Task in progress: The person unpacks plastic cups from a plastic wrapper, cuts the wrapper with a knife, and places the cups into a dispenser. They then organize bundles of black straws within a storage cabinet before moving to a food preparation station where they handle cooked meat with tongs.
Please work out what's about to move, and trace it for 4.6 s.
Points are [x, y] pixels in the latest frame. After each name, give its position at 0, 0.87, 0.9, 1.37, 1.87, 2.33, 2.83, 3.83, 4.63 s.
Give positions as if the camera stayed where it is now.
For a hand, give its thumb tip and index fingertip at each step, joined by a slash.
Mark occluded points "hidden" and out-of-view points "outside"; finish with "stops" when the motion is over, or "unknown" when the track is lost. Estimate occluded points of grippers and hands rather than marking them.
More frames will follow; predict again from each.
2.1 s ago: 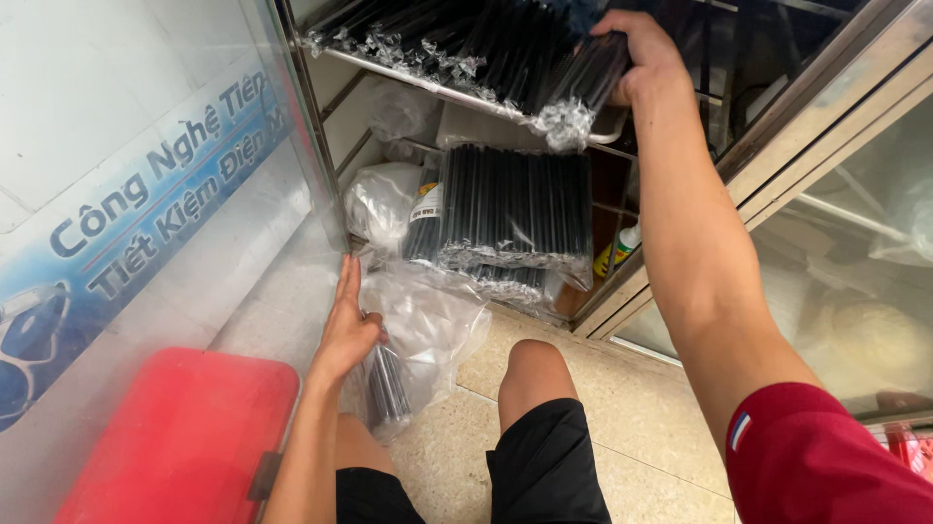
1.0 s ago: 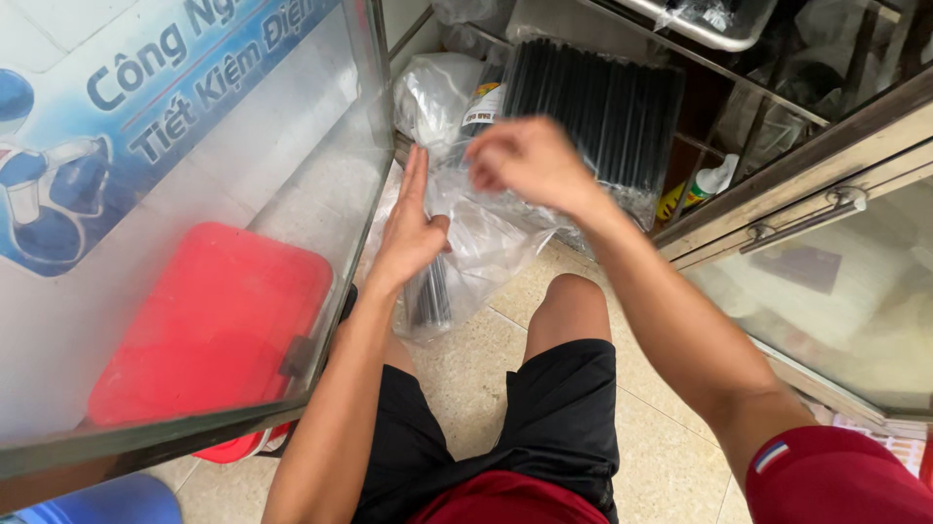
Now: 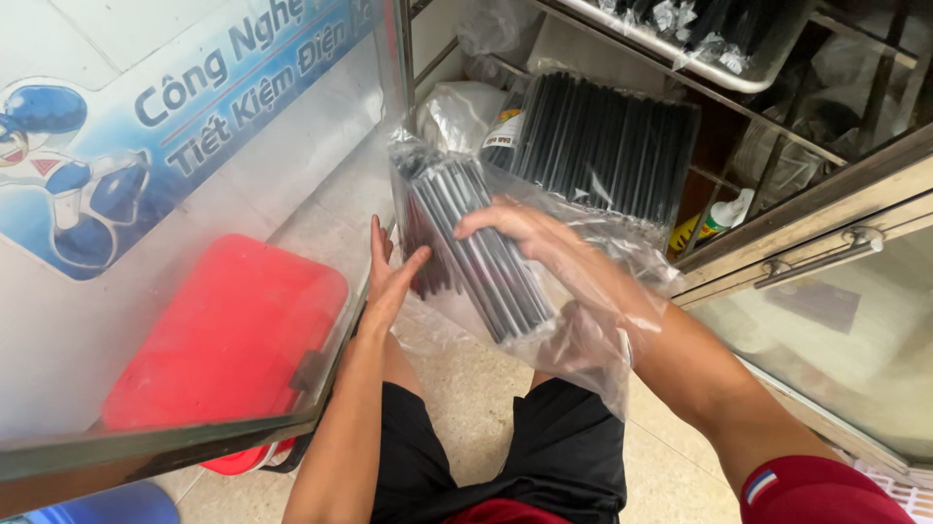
bundle of black straws: [483, 250] [548, 123] [550, 113] outside outside outside hidden hidden hidden
bundle of black straws: hidden [472, 330] [472, 330] [472, 330] [472, 330] [472, 330] [472, 330] [445, 232] [494, 260]
clear plastic bag with white label: [532, 277] [496, 294] [496, 294] [496, 294] [496, 294] [496, 294] [497, 284] [509, 265] [532, 260]
left hand: [419, 244]/[370, 217] [544, 191]/[495, 118] [550, 192]/[499, 117] [527, 80]/[505, 7] outside outside outside [634, 364]/[683, 313] [409, 251]/[412, 248]
right hand: [460, 234]/[452, 228] [522, 98]/[517, 86] [522, 87]/[517, 77] outside outside [607, 106]/[591, 74] [503, 280]/[496, 275] [439, 225]/[450, 209] [466, 248]/[465, 231]

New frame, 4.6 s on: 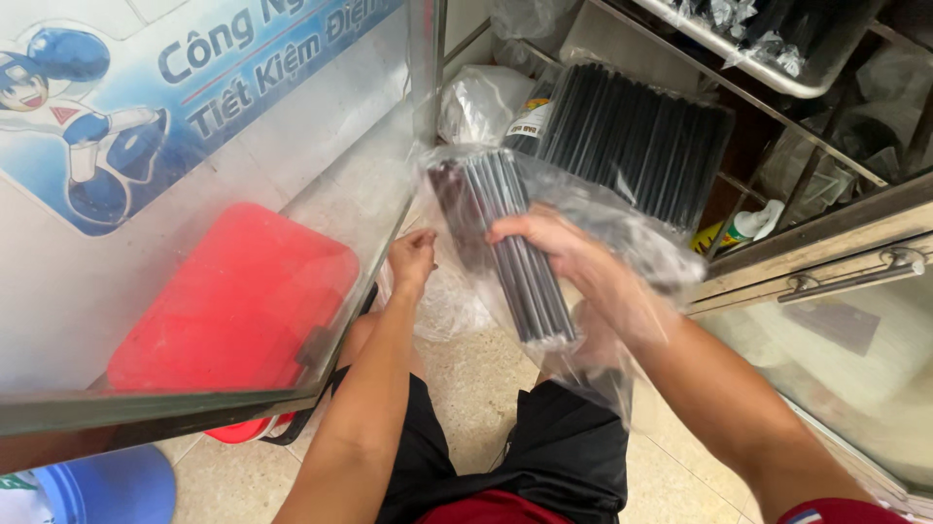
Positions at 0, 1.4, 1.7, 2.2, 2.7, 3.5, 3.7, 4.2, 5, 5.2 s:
bundle of black straws: [522, 252] outside outside outside hidden hidden hidden hidden hidden hidden
bundle of black straws: [458, 215] [458, 215] [458, 215] [458, 215] [458, 215] [479, 228] [476, 219] [487, 222] [500, 232] [537, 242]
clear plastic bag with white label: [561, 255] [522, 246] [522, 246] [522, 246] [483, 254] [568, 268] [590, 274] [590, 293] [563, 263] [568, 256]
left hand: [429, 235]/[432, 232] outside outside outside outside [681, 294]/[703, 279] [659, 274]/[663, 234] [443, 188]/[441, 205] [409, 189]/[412, 180] [409, 192]/[404, 186]
right hand: [494, 237]/[493, 219] outside [685, 72]/[666, 28] [642, 100]/[613, 74] [490, 223]/[489, 208] [459, 230]/[476, 209] [493, 195]/[486, 186] [483, 203]/[467, 203] [486, 222]/[474, 220] [513, 224]/[509, 215]

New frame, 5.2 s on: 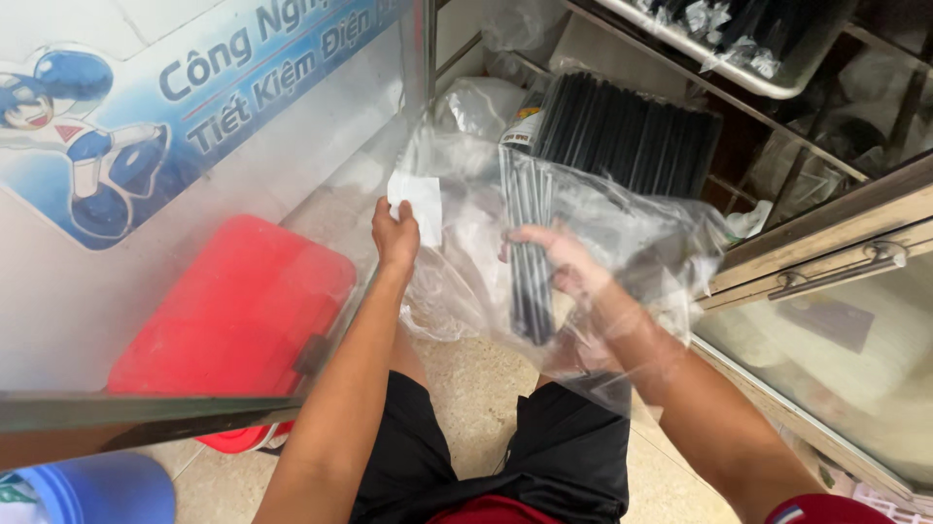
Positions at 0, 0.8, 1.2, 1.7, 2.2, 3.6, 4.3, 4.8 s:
bundle of black straws: [528, 247] outside outside outside hidden hidden hidden hidden
clear plastic bag with white label: [561, 262] [501, 321] [501, 321] [501, 321] [501, 321] [470, 345] [422, 445] outside
crumpled translucent plastic bag: [437, 298] [437, 298] [437, 298] [437, 298] [437, 298] [437, 298] [472, 261] hidden
left hand: [405, 203]/[400, 197] [744, 106]/outside outside outside outside [448, 342]/[395, 347] [388, 393]/[402, 434] [528, 413]/[463, 386]
right hand: [506, 232]/[503, 223] outside outside outside outside [499, 339]/[505, 318] [478, 325]/[501, 324] [533, 298]/[494, 269]

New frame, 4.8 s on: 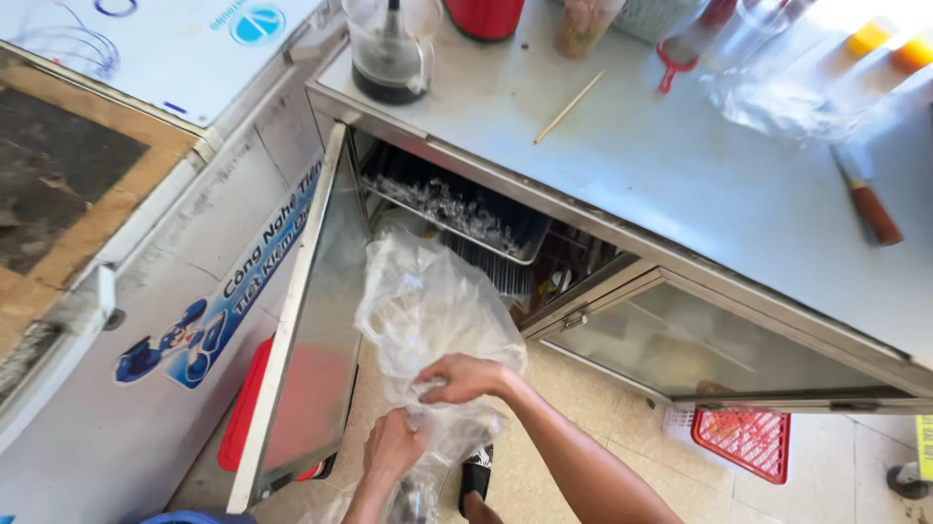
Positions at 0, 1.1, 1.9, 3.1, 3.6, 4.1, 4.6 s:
clear plastic bag with white label: [401, 488] outside [307, 442] [813, 283] [642, 128] [648, 122] [576, 178]
crumpled translucent plastic bag: [437, 320] outside [482, 370] [909, 308] [908, 185] [880, 198] [880, 198]
small clear plastic wrapper: [787, 99] [787, 99] [787, 99] [787, 99] [787, 99] [782, 96] [753, 61]
metal-framed glass cabinet door: [309, 327] [413, 312] [470, 247] [470, 234] stops
left hand: [437, 426]/[417, 421] outside [431, 390]/[417, 383] [855, 209]/[808, 165] [641, 75]/[644, 88] [634, 91]/[642, 94] [556, 160]/[582, 157]
right hand: [427, 397]/[417, 383] [466, 381]/[465, 331] [552, 282]/[566, 265] outside outside [734, 101]/[753, 96] [763, 105]/[767, 50]

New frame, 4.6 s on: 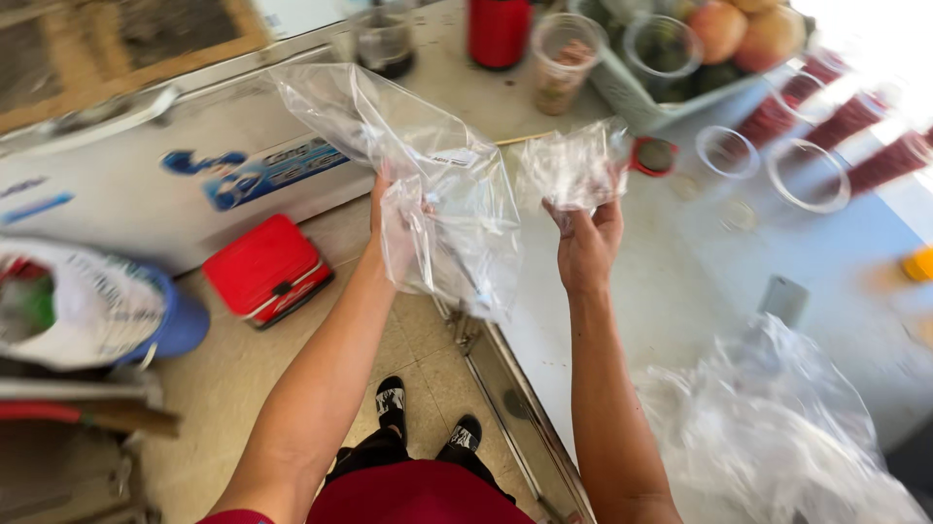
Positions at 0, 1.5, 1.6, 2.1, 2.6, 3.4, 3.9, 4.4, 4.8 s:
clear plastic bag with white label: [430, 196] outside outside [33, 319] [115, 332] hidden hidden hidden hidden
crumpled translucent plastic bag: [758, 437] [758, 437] [758, 437] [758, 437] [758, 437] [758, 437] [758, 437] [662, 492] outside
small clear plastic wrapper: [573, 167] outside outside [55, 314] hidden hidden hidden hidden hidden
left hand: [381, 161]/[414, 174] outside outside [24, 346]/[38, 353] [14, 340]/[28, 349] [143, 155]/[193, 150] [431, 340]/[464, 299] [638, 502]/outside outside
right hand: [569, 213]/[603, 167] outside outside [61, 321]/[35, 326] [108, 361]/[107, 353] [129, 159]/[145, 142] [613, 395]/[734, 450] outside outside

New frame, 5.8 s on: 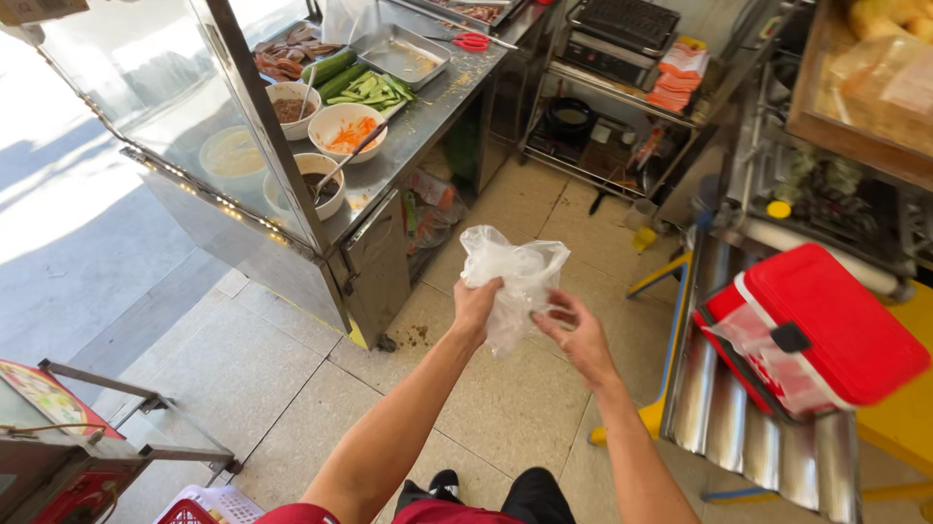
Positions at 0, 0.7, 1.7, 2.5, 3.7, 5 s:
crumpled translucent plastic bag: [510, 281] [506, 181] hidden hidden hidden hidden
long metal skewer rod: [459, 25] [459, 25] [459, 25] outside outside outside
left hand: [502, 281]/[499, 271] [488, 160]/[462, 165] [479, 42]/[480, 48] [502, 34]/[497, 47] [477, 40]/[476, 53] [509, 4]/[496, 14]
right hand: [532, 322]/[557, 289] [519, 182]/[525, 172] [492, 48]/[492, 51] outside outside outside

